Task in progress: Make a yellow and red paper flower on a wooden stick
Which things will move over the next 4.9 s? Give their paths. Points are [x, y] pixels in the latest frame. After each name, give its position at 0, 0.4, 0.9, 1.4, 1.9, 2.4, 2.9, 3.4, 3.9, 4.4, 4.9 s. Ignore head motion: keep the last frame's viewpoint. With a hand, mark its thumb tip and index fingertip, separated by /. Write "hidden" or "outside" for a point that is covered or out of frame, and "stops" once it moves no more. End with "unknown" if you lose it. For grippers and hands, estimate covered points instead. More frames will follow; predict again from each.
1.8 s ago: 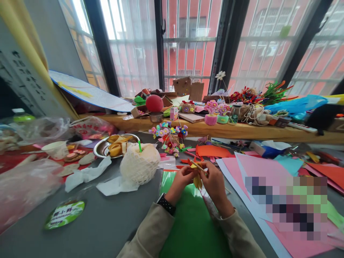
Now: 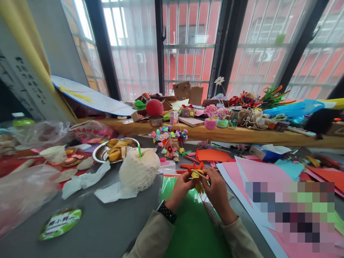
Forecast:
yellow and red paper flower: [197, 177] [196, 173] [196, 171] [195, 171] [195, 173] [195, 173] [196, 174] [196, 173] [193, 171] [198, 176] [199, 175]
thin wooden stick: [207, 179] [212, 184] [209, 186] [214, 181] [212, 182] [212, 183] [213, 182] [210, 184] [211, 176] [210, 179] [215, 170]
left hand: [199, 178]/[199, 173] [199, 178]/[200, 173] [197, 174]/[199, 179] [196, 174]/[197, 177] [195, 175]/[197, 177] [194, 175]/[196, 178] [196, 176]/[197, 179] [196, 177]/[198, 180] [194, 171]/[196, 177] [200, 178]/[201, 183] [198, 178]/[200, 180]
right hand: [202, 175]/[200, 174] [203, 175]/[201, 170] [200, 178]/[198, 172] [201, 175]/[203, 172] [200, 174]/[202, 179] [197, 176]/[201, 182] [200, 177]/[203, 183] [197, 180]/[201, 185] [202, 177]/[202, 171] [200, 181]/[203, 181] [204, 178]/[206, 168]

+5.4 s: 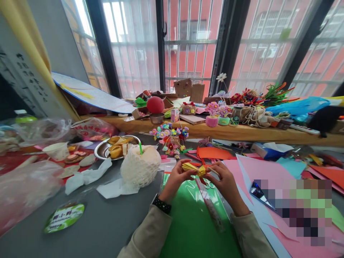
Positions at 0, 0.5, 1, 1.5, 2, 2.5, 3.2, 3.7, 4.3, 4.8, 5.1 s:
yellow and red paper flower: [199, 171] [196, 170] [193, 177] [197, 172] [197, 169] [199, 170] [201, 168] [203, 169] [202, 171] [198, 168] [198, 168]
thin wooden stick: [214, 172] [211, 175] [209, 178] [209, 174] [210, 182] [210, 179] [211, 176] [211, 174] [209, 175] [225, 169] [223, 168]
left hand: [195, 171]/[191, 162] [193, 168]/[191, 167] [193, 166]/[193, 168] [198, 173]/[199, 168] [201, 178]/[203, 166] [201, 177]/[201, 170] [200, 174]/[201, 167] [203, 176]/[202, 170] [203, 179]/[201, 171] [197, 171]/[194, 168] [194, 169]/[194, 167]
right hand: [205, 175]/[205, 172] [201, 176]/[204, 172] [199, 178]/[201, 178] [202, 172]/[204, 174] [202, 174]/[201, 174] [203, 173]/[203, 174] [202, 171]/[204, 173] [204, 170]/[204, 172] [201, 172]/[203, 174] [217, 164]/[218, 166] [214, 166]/[215, 164]

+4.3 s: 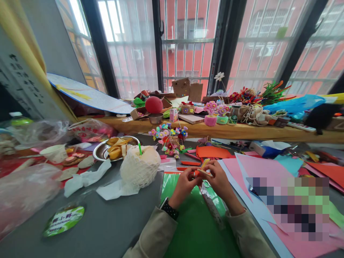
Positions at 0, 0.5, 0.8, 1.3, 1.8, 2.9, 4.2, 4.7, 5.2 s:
yellow and red paper flower: [202, 170] [198, 167] [197, 167] [198, 173] [197, 172] [196, 172] stops
thin wooden stick: [209, 174] [224, 168] [222, 167] [216, 177] [226, 168] [224, 184] [218, 183] [219, 180] [215, 182]
left hand: [203, 178]/[201, 170] [197, 171]/[193, 167] [193, 168]/[193, 166] [199, 180]/[199, 175] [197, 175]/[196, 175] [197, 174]/[198, 174] [198, 174]/[197, 175] [196, 170]/[194, 170] [198, 172]/[194, 172]
right hand: [200, 171]/[202, 173] [216, 162]/[217, 165] [213, 165]/[214, 163] [203, 177]/[202, 177] [217, 165]/[213, 164] [201, 174]/[202, 173] [201, 174]/[200, 174] stops

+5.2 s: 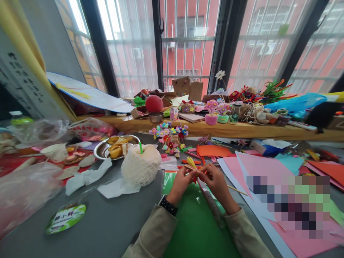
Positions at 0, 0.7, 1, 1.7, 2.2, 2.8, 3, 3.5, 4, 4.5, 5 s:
left hand: [198, 171]/[195, 171] [200, 173]/[198, 172] [201, 174]/[194, 167] [200, 174]/[192, 163] [200, 175]/[199, 168] stops
right hand: [199, 172]/[200, 175] [201, 173]/[206, 182] [203, 171]/[203, 177] [201, 173]/[204, 177] [200, 173]/[204, 177] [199, 173]/[203, 179] [199, 173]/[203, 178] [199, 173]/[202, 179] [199, 173]/[202, 179] [198, 174]/[201, 180] [198, 175]/[204, 180]

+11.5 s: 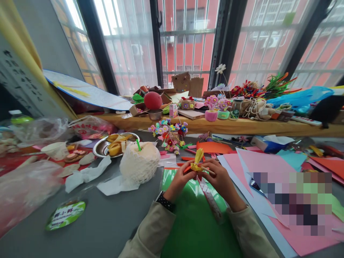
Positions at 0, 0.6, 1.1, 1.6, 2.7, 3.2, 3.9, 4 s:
left hand: [197, 172]/[197, 161] [199, 171]/[197, 164] [201, 175]/[198, 165] [202, 176]/[199, 170] [200, 179]/[198, 175] [198, 175]/[198, 172] [196, 173]/[195, 166] [195, 170]/[191, 165]
right hand: [201, 172]/[199, 168] [202, 170]/[201, 167] [203, 169]/[201, 171] [203, 172]/[200, 175] [202, 174]/[201, 176] [204, 173]/[203, 175] [204, 173]/[204, 176] [202, 170]/[203, 173]

